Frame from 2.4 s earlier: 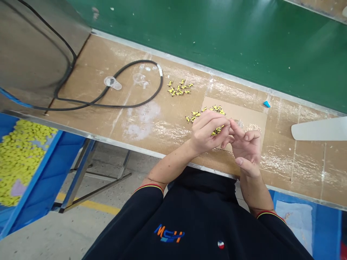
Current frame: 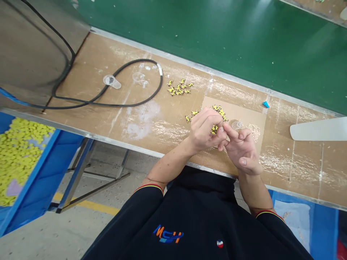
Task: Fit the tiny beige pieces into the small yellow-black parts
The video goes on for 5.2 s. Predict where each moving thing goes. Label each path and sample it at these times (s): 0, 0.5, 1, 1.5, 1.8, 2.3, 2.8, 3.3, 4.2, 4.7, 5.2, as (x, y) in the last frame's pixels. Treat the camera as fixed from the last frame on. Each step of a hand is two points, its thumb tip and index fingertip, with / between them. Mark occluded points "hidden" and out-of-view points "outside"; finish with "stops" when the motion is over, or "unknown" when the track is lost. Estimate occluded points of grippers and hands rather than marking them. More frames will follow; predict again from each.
left hand: (223, 126)/(222, 130) (224, 130)/(220, 133) (225, 137)/(218, 139) (227, 129)/(225, 128) (228, 132)/(229, 132) (224, 126)/(224, 130) (220, 124)/(222, 129) (220, 125)/(221, 131) (228, 135)/(221, 137) (230, 135)/(221, 138) (230, 137)/(221, 139)
right hand: (237, 161)/(242, 145) (248, 161)/(239, 143) (256, 154)/(237, 140) (263, 157)/(252, 142) (247, 160)/(249, 145) (228, 155)/(245, 151) (227, 155)/(243, 150) (227, 154)/(245, 146) (240, 153)/(247, 141) (240, 152)/(241, 138) (243, 152)/(241, 137)

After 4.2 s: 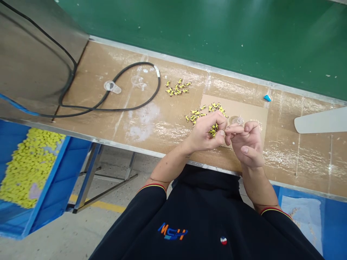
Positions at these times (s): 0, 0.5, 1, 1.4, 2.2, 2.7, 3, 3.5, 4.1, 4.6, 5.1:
left hand: (226, 132)/(220, 134) (228, 132)/(219, 135) (228, 133)/(220, 136) (221, 125)/(209, 129) (223, 125)/(223, 126) (216, 121)/(218, 126) (219, 123)/(217, 125) (221, 120)/(223, 124) (214, 119)/(216, 123) (216, 125)/(217, 127) (218, 108)/(212, 112)
right hand: (239, 149)/(247, 137) (240, 149)/(241, 134) (243, 149)/(241, 134) (249, 149)/(250, 134) (237, 149)/(247, 136) (227, 149)/(242, 139) (233, 154)/(242, 139) (232, 151)/(249, 139) (221, 158)/(237, 144) (229, 162)/(238, 143) (276, 144)/(287, 135)

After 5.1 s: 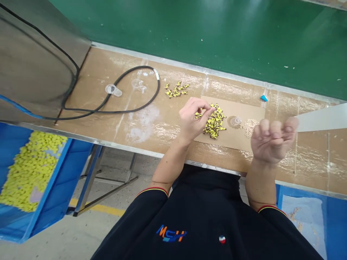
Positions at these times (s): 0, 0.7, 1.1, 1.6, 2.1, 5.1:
left hand: (215, 108)/(209, 112) (228, 131)/(226, 128) (239, 136)/(235, 134) (236, 133)/(231, 131) (235, 130)/(231, 131) (181, 184)/(192, 139)
right hand: (270, 141)/(282, 133) (276, 116)/(287, 118) (243, 137)/(251, 135) (228, 147)/(238, 146) (226, 143)/(231, 146) (254, 121)/(251, 121)

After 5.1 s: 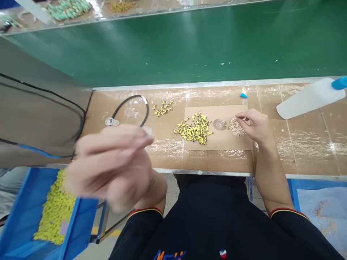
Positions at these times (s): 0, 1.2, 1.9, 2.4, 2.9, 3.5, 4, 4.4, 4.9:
left hand: (117, 193)/(128, 155) (197, 117)/(201, 115) (211, 119)/(213, 119) (220, 126)/(220, 128) (189, 116)/(193, 112) (187, 120)/(193, 115) (185, 120)/(192, 112) (194, 110)/(196, 105) (214, 126)/(218, 117)
right hand: (237, 119)/(234, 119) (230, 117)/(228, 120) (225, 122)/(224, 126) (219, 125)/(219, 127) (231, 121)/(230, 124) (227, 123)/(226, 125) (227, 123)/(226, 126) (228, 122)/(232, 124) (224, 127)/(228, 129)

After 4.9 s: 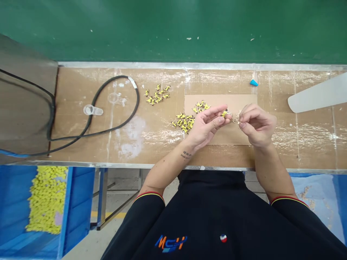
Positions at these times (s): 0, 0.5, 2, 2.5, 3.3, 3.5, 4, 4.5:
small yellow-black part: (224, 113) (228, 116) (227, 122) stops
tiny beige piece: (239, 123) (230, 119) hidden hidden hidden hidden hidden hidden
left hand: (225, 121)/(227, 109) (231, 123)/(231, 118) (225, 121)/(231, 116) (225, 122)/(230, 118) (229, 123)/(229, 120) (229, 123)/(228, 122) (228, 122)/(228, 122) (229, 124)/(228, 119)
right hand: (238, 123)/(239, 124) (235, 125)/(236, 126) (231, 122)/(232, 123) stops

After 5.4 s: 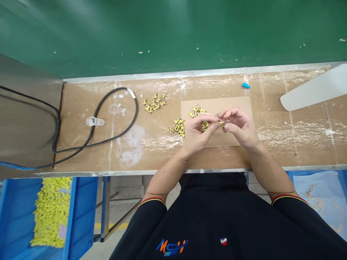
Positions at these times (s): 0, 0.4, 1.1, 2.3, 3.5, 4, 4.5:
small yellow-black part: (221, 123) (222, 123) hidden (138, 112) stops
tiny beige piece: hidden hidden hidden hidden hidden (242, 115) (225, 128)
left hand: (221, 125)/(220, 122) (219, 128)/(220, 121) (168, 104)/(167, 102) (189, 117)/(194, 117) (180, 96)/(193, 97) (198, 108)/(200, 109) (225, 128)/(224, 128)
right hand: (223, 127)/(225, 123) (222, 128)/(227, 128) (224, 124)/(226, 124) (243, 117)/(240, 122) (246, 120)/(248, 119) (242, 113)/(240, 117) (223, 130)/(230, 116)

